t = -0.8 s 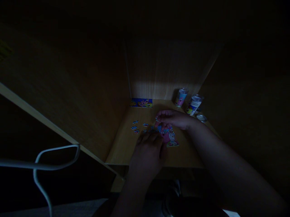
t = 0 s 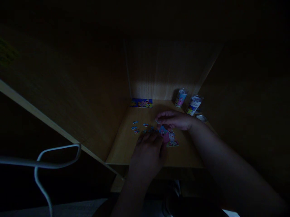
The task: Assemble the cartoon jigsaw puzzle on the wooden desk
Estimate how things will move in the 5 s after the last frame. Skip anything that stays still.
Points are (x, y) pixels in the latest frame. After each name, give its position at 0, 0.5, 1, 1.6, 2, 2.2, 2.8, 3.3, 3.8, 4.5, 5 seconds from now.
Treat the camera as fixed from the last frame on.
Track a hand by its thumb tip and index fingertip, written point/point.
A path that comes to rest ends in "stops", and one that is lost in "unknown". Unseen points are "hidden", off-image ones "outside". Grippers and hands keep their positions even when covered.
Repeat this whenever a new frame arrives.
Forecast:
partly assembled cartoon puzzle: (166, 136) (166, 136) (166, 136) (168, 138) (169, 138) (169, 138) (172, 139) stops
light blue puzzle piece: (158, 121) (159, 120) (159, 122) (157, 118) (157, 120) (156, 120) (156, 123) (156, 127) (156, 128) stops
left hand: (163, 145)/(166, 143) (163, 146)/(166, 143) (163, 146)/(166, 143) (164, 147)/(168, 145) (166, 148)/(169, 145) (166, 148)/(168, 145) (168, 150)/(168, 153) (170, 149)/(170, 153) (162, 147)/(164, 150) (167, 150)/(170, 147) (167, 150)/(169, 148)
right hand: (158, 122)/(156, 121) (159, 115)/(155, 120) (159, 114)/(155, 122) (158, 118)/(156, 119) (158, 121)/(155, 119) (158, 122)/(156, 119) (157, 125)/(155, 123) (156, 129)/(155, 127) (156, 129)/(155, 128) (158, 130)/(158, 129) (158, 130)/(157, 129)

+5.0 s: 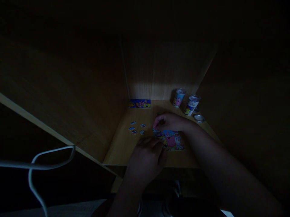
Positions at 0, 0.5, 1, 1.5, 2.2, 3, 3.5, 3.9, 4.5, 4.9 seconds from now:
dark blue and pink puzzle piece: (143, 125) (143, 125) (143, 125) (143, 125) (143, 125) (143, 125) (143, 125) (146, 122) (152, 121) (153, 121)
left hand: (164, 151)/(166, 149) (164, 151)/(166, 149) (163, 151)/(165, 151) (163, 149)/(165, 147) (163, 150)/(164, 151) (165, 152)/(166, 151) (163, 149)/(164, 152) (170, 155)/(168, 159) (171, 157)/(167, 163) (171, 157)/(167, 162)
right hand: (155, 131)/(154, 129) (154, 128)/(152, 128) (154, 128)/(152, 126) (157, 127)/(153, 125) (155, 128)/(151, 126) (150, 127)/(147, 128) (156, 118)/(153, 119) (153, 123)/(146, 124) (153, 121)/(149, 122) (154, 123)/(153, 123)

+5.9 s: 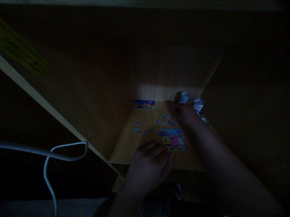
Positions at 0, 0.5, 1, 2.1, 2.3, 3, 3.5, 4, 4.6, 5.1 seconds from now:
blue puzzle piece: (169, 117) (169, 117) (169, 117) (163, 129) stops
left hand: (170, 156)/(168, 162) (152, 143)/(153, 145) (169, 152)/(172, 149) (173, 155)/(175, 151) (172, 154)/(175, 151) (173, 154)/(175, 149) (173, 154)/(173, 155) (174, 154)/(171, 160) (168, 160)/(165, 174) (166, 157)/(165, 171)

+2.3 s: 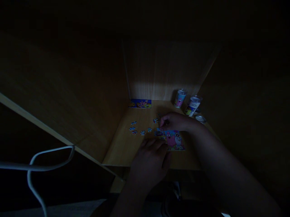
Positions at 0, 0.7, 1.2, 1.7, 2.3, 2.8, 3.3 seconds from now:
left hand: (168, 154)/(171, 151) (170, 154)/(171, 149) (169, 154)/(169, 155) (170, 155)/(167, 161) (163, 161)/(161, 176) (161, 158)/(160, 173) (163, 153)/(162, 166)
right hand: (161, 130)/(161, 130) (169, 113)/(167, 114) (169, 114)/(165, 114) (164, 116)/(159, 117) (172, 108)/(167, 109) (172, 110)/(169, 112) (167, 117)/(167, 118)

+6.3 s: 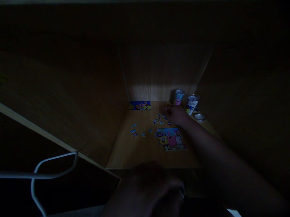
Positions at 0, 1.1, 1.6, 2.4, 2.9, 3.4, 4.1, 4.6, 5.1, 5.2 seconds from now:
blue patterned puzzle piece: (161, 123) (161, 123) (161, 123) (161, 122) (160, 123) (159, 126) (154, 136) stops
left hand: (175, 194)/(186, 193) (152, 145)/(155, 135) (152, 143)/(151, 133) (153, 150)/(147, 162) (152, 149)/(146, 162) (152, 149)/(146, 161) (152, 146)/(153, 150) (156, 149)/(156, 143) (151, 139)/(152, 135) (151, 139)/(152, 136)
right hand: (165, 112)/(164, 113) (165, 111)/(164, 112) (166, 109)/(166, 111) (161, 125)/(162, 123) (160, 124)/(160, 124) (160, 128)/(160, 126) (156, 138)/(154, 137) (158, 136)/(158, 134) stops

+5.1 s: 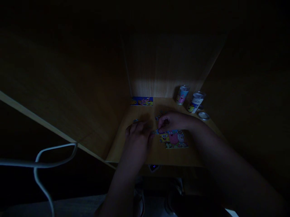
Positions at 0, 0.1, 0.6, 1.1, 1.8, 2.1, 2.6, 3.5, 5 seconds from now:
left hand: (151, 135)/(153, 131) (152, 135)/(153, 132) (153, 134)/(153, 131) (153, 134)/(153, 132) (157, 137)/(159, 136) (160, 138)/(162, 137) (170, 146)/(168, 138) (165, 145)/(167, 140) (140, 134)/(142, 135)
right hand: (159, 134)/(159, 131) (159, 134)/(159, 131) (159, 134)/(159, 132) (159, 135)/(159, 132) (159, 133)/(159, 131) (170, 107)/(171, 109) (160, 117)/(158, 116) (162, 118)/(163, 116) (165, 117)/(162, 115)

